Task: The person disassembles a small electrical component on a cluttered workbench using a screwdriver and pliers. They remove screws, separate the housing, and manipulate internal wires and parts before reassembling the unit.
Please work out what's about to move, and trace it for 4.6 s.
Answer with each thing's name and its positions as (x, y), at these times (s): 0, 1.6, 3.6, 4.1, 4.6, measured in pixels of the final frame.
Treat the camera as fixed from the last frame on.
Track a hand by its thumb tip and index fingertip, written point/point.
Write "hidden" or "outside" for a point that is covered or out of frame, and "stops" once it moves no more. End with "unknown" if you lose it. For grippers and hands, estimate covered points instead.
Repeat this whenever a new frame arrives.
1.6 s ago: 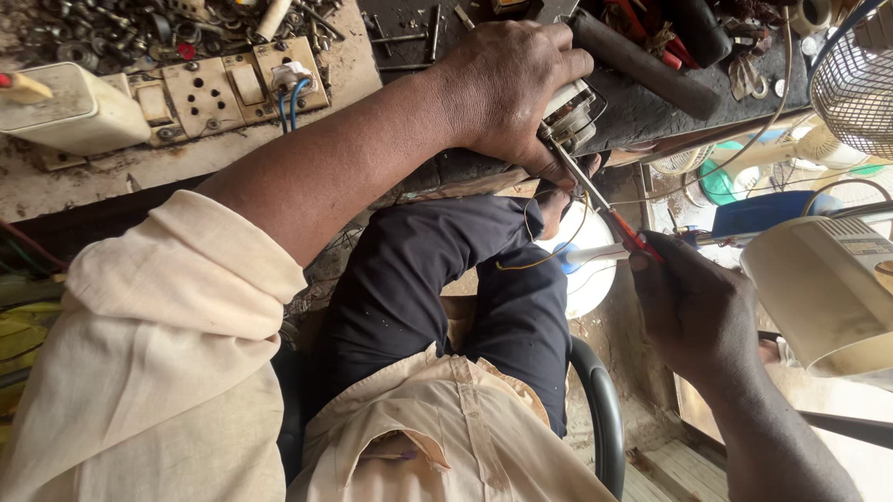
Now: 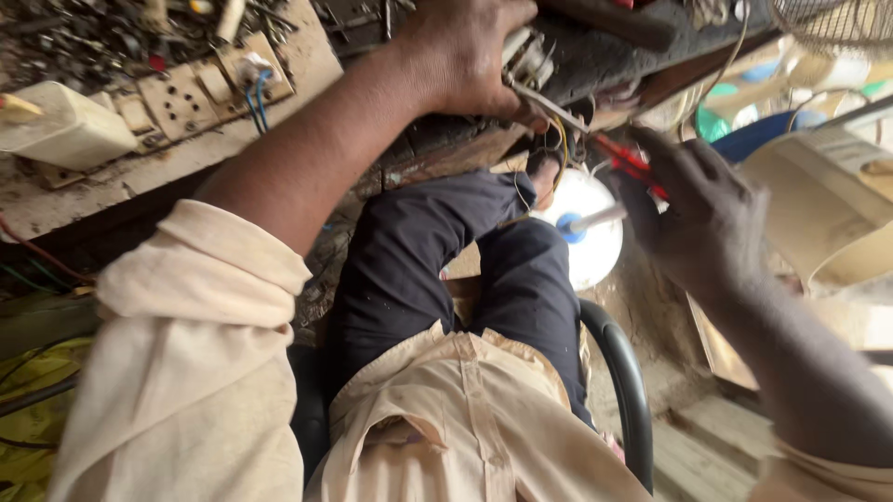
red-handled screwdriver: (593, 138) (599, 139) (600, 145) (609, 148) (606, 147)
right hand: (625, 169)/(645, 140) (649, 176)/(685, 152) (666, 189)/(699, 164) (674, 191)/(709, 175) (666, 194)/(692, 185)

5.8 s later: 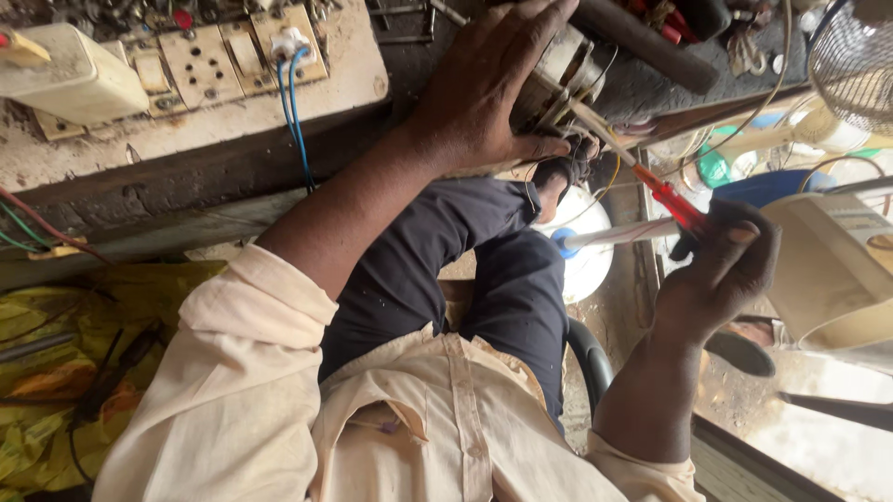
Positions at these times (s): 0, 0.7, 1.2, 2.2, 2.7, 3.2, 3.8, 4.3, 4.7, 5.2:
right hand: (745, 224)/(718, 215) (732, 229)/(716, 212) (709, 233)/(730, 209) (715, 231)/(707, 224) (728, 234)/(706, 220) (691, 235)/(728, 211) (690, 234)/(736, 207) (691, 237)/(731, 218) (711, 228)/(697, 215) (719, 225)/(702, 210)

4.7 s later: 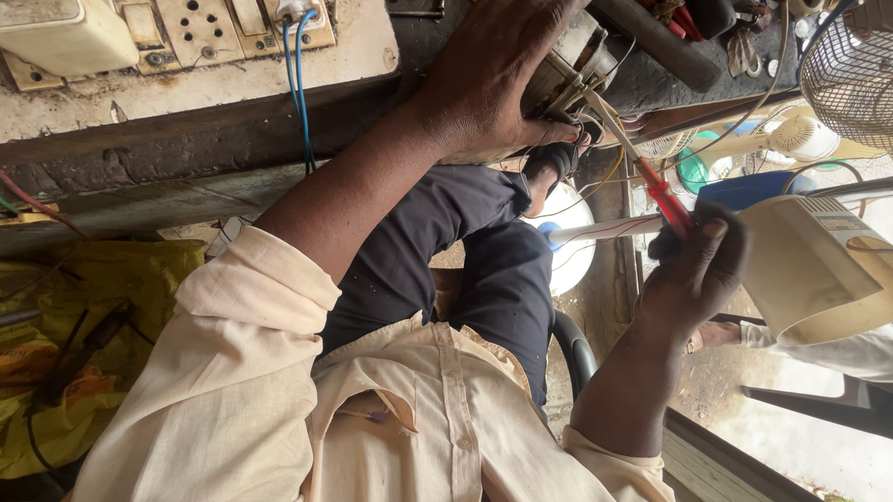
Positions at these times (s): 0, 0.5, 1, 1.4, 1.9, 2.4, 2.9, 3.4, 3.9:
left hand: (565, 141)/outside (562, 144)/outside (563, 143)/outside (564, 145)/(576, 2) (568, 142)/(571, 3) stops
right hand: (713, 227)/(700, 214) (721, 225)/(705, 210) (698, 231)/(726, 205) (706, 230)/(728, 216) (717, 230)/(692, 216) (705, 225)/(698, 209) (692, 226)/(730, 200) (707, 226)/(740, 203) (712, 220)/(729, 204)

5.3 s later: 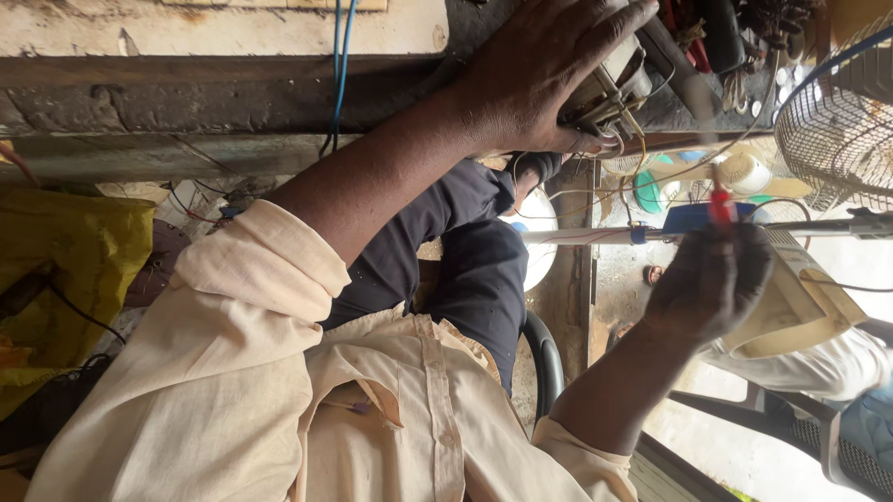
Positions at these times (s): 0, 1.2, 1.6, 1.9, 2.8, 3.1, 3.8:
red-handled screwdriver: (717, 188) (718, 2) (718, 2) (718, 2) (718, 2) (718, 2) hidden
small metal electric motor: (603, 77) (622, 68) (618, 70) (617, 69) (606, 67) (601, 68) (631, 62)
left hand: (592, 148)/(645, 7) (609, 157)/outside (607, 159)/outside (600, 162)/outside (591, 50)/outside (580, 31)/outside (614, 24)/outside
right hand: (721, 245)/(749, 228) (630, 107)/(642, 95) (632, 118)/(647, 99) (632, 115)/(642, 106) (616, 116)/(650, 89) (624, 106)/(634, 98) (632, 102)/(652, 98)

